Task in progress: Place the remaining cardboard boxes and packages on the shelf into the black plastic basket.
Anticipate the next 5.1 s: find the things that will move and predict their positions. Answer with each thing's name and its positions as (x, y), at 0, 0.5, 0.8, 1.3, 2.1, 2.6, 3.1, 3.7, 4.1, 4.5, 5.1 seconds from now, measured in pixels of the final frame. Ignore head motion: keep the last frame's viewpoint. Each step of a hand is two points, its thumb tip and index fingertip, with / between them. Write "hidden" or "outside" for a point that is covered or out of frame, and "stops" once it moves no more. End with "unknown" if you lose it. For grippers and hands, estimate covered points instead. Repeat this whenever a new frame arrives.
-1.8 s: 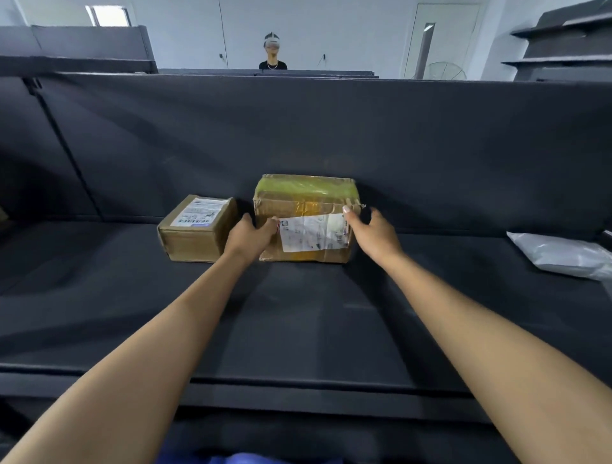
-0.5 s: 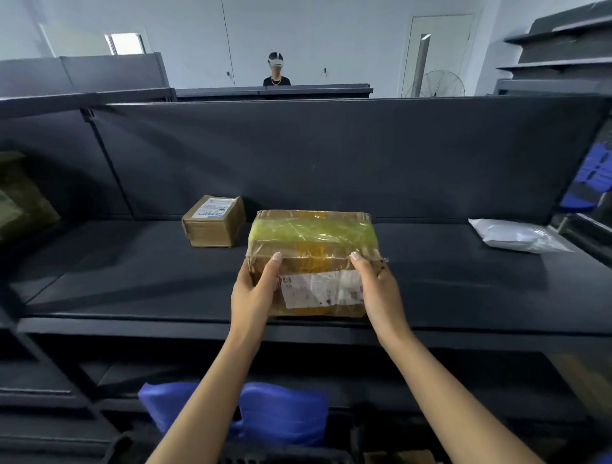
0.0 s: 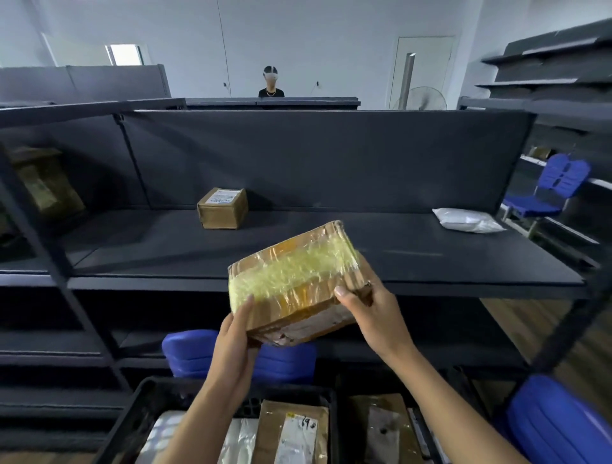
cardboard box with yellow tape: (297, 284) (212, 365) (241, 345) (301, 351) (316, 362) (333, 373) (359, 436) outside outside outside outside
left hand: (252, 297)/(267, 298) (191, 365)/(220, 362) (194, 353)/(220, 367) (266, 340)/(214, 305) (276, 334)/(280, 323) (291, 356)/(287, 332) (321, 400)/(322, 395) outside outside outside outside
right hand: (334, 290)/(346, 252) (241, 370)/(277, 267) (299, 372)/(333, 308) (336, 354)/(335, 339) (365, 327)/(363, 302) (373, 343)/(365, 322) (399, 387)/(386, 370) outside outside outside outside

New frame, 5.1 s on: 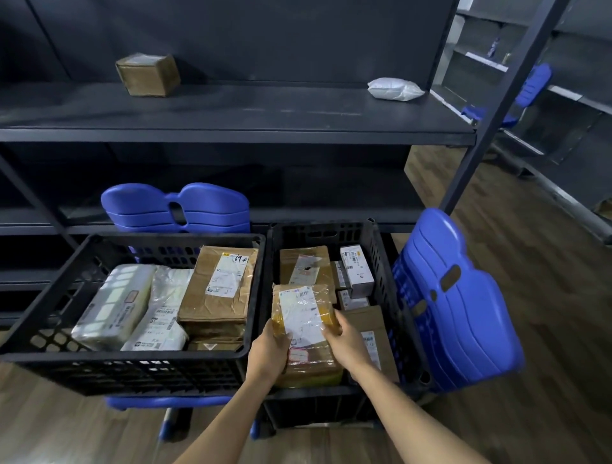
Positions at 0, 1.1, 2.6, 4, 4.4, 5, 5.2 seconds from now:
left hand: (287, 331)/(275, 319) (301, 350)/(290, 319) (292, 295)/(276, 263) (390, 98)/(375, 76) (388, 103)/(377, 84) (379, 94)/(375, 73) (368, 95)/(373, 76)
right hand: (320, 323)/(327, 308) (319, 353)/(313, 315) (306, 286)/(315, 257) (413, 96)/(422, 79) (410, 102)/(418, 80) (411, 101)/(409, 82) (415, 99)/(407, 85)

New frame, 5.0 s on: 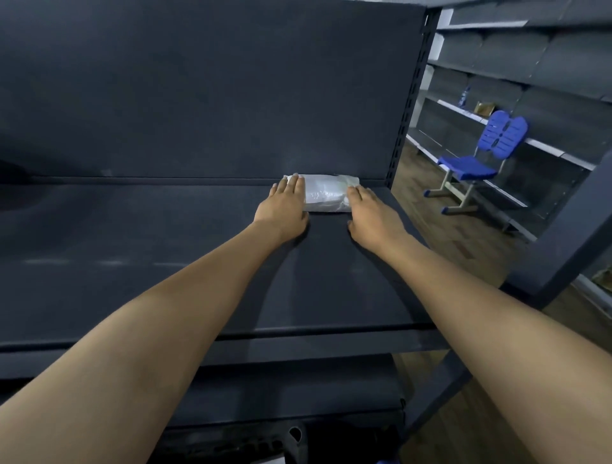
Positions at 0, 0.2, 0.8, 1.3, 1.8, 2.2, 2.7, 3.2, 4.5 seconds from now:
small white plastic mailer: (324, 192) (323, 192) (310, 203) (246, 337) outside hidden hidden hidden hidden
left hand: (302, 208)/(297, 174) (287, 208)/(295, 176) (255, 226)/(277, 184) (153, 440)/(180, 346) outside outside unknown
right hand: (357, 219)/(353, 187) (364, 216)/(350, 190) (371, 237)/(348, 199) (342, 392)/(337, 329) outside outside unknown

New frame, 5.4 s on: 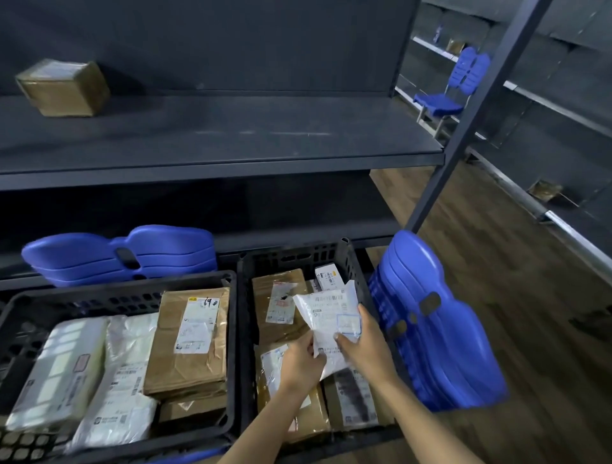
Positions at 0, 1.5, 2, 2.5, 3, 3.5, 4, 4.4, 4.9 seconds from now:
small white plastic mailer: (330, 325) (327, 299) (328, 304) (325, 300) (327, 309) stops
left hand: (320, 355)/(329, 335) (327, 316)/(317, 291) (332, 326)/(322, 299) (322, 313)/(309, 290) (232, 261)/(214, 236) (44, 215)/(26, 188) outside outside (17, 101)/(13, 95)
right hand: (335, 336)/(346, 307) (335, 320)/(336, 296) (332, 333)/(338, 297) (322, 302)/(324, 279) (252, 254)/(258, 228) (89, 205)/(105, 175) outside/(17, 143) (13, 125)/(39, 103) (51, 94)/(71, 85)

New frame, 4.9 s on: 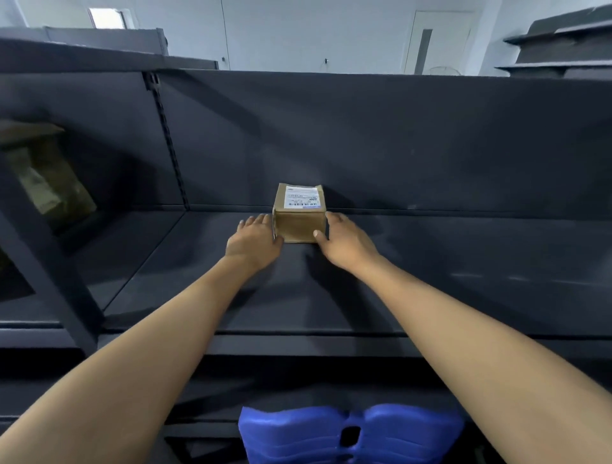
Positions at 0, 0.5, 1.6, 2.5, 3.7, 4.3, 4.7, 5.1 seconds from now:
small cardboard box with white label: (299, 212) (299, 211) (332, 292) outside (333, 452) outside outside outside
left hand: (278, 234)/(266, 224) (288, 205)/(273, 217) (309, 329)/(286, 291) outside outside/(263, 438) outside outside outside
right hand: (315, 229)/(325, 216) (314, 204)/(321, 208) (365, 323)/(365, 294) outside/(375, 412) outside/(430, 414) outside/(423, 460) outside outside

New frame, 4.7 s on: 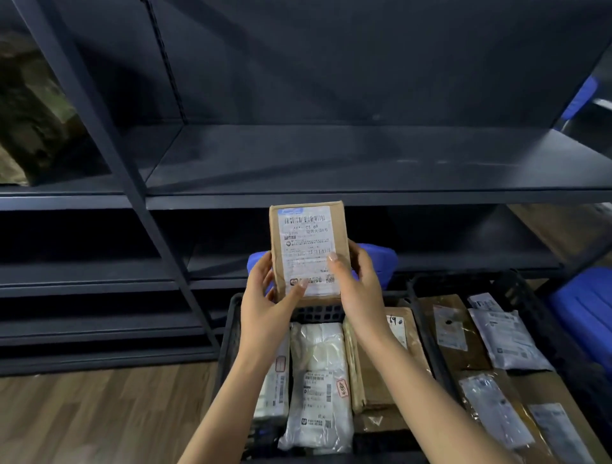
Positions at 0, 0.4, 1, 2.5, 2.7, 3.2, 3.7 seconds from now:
small cardboard box with white label: (310, 253) (300, 308) (309, 353) (323, 341) stops
left hand: (305, 282)/(278, 251) (295, 332)/(273, 304) (296, 376)/(284, 350) (318, 365)/(310, 348) (304, 371)/(299, 343) (320, 378)/(317, 350) (315, 373)/(311, 349)
right hand: (331, 254)/(338, 237) (322, 308)/(324, 288) (330, 355)/(338, 332) (335, 354)/(344, 326) (324, 370)/(330, 346) (336, 381)/(337, 379) (333, 374)/(329, 347)

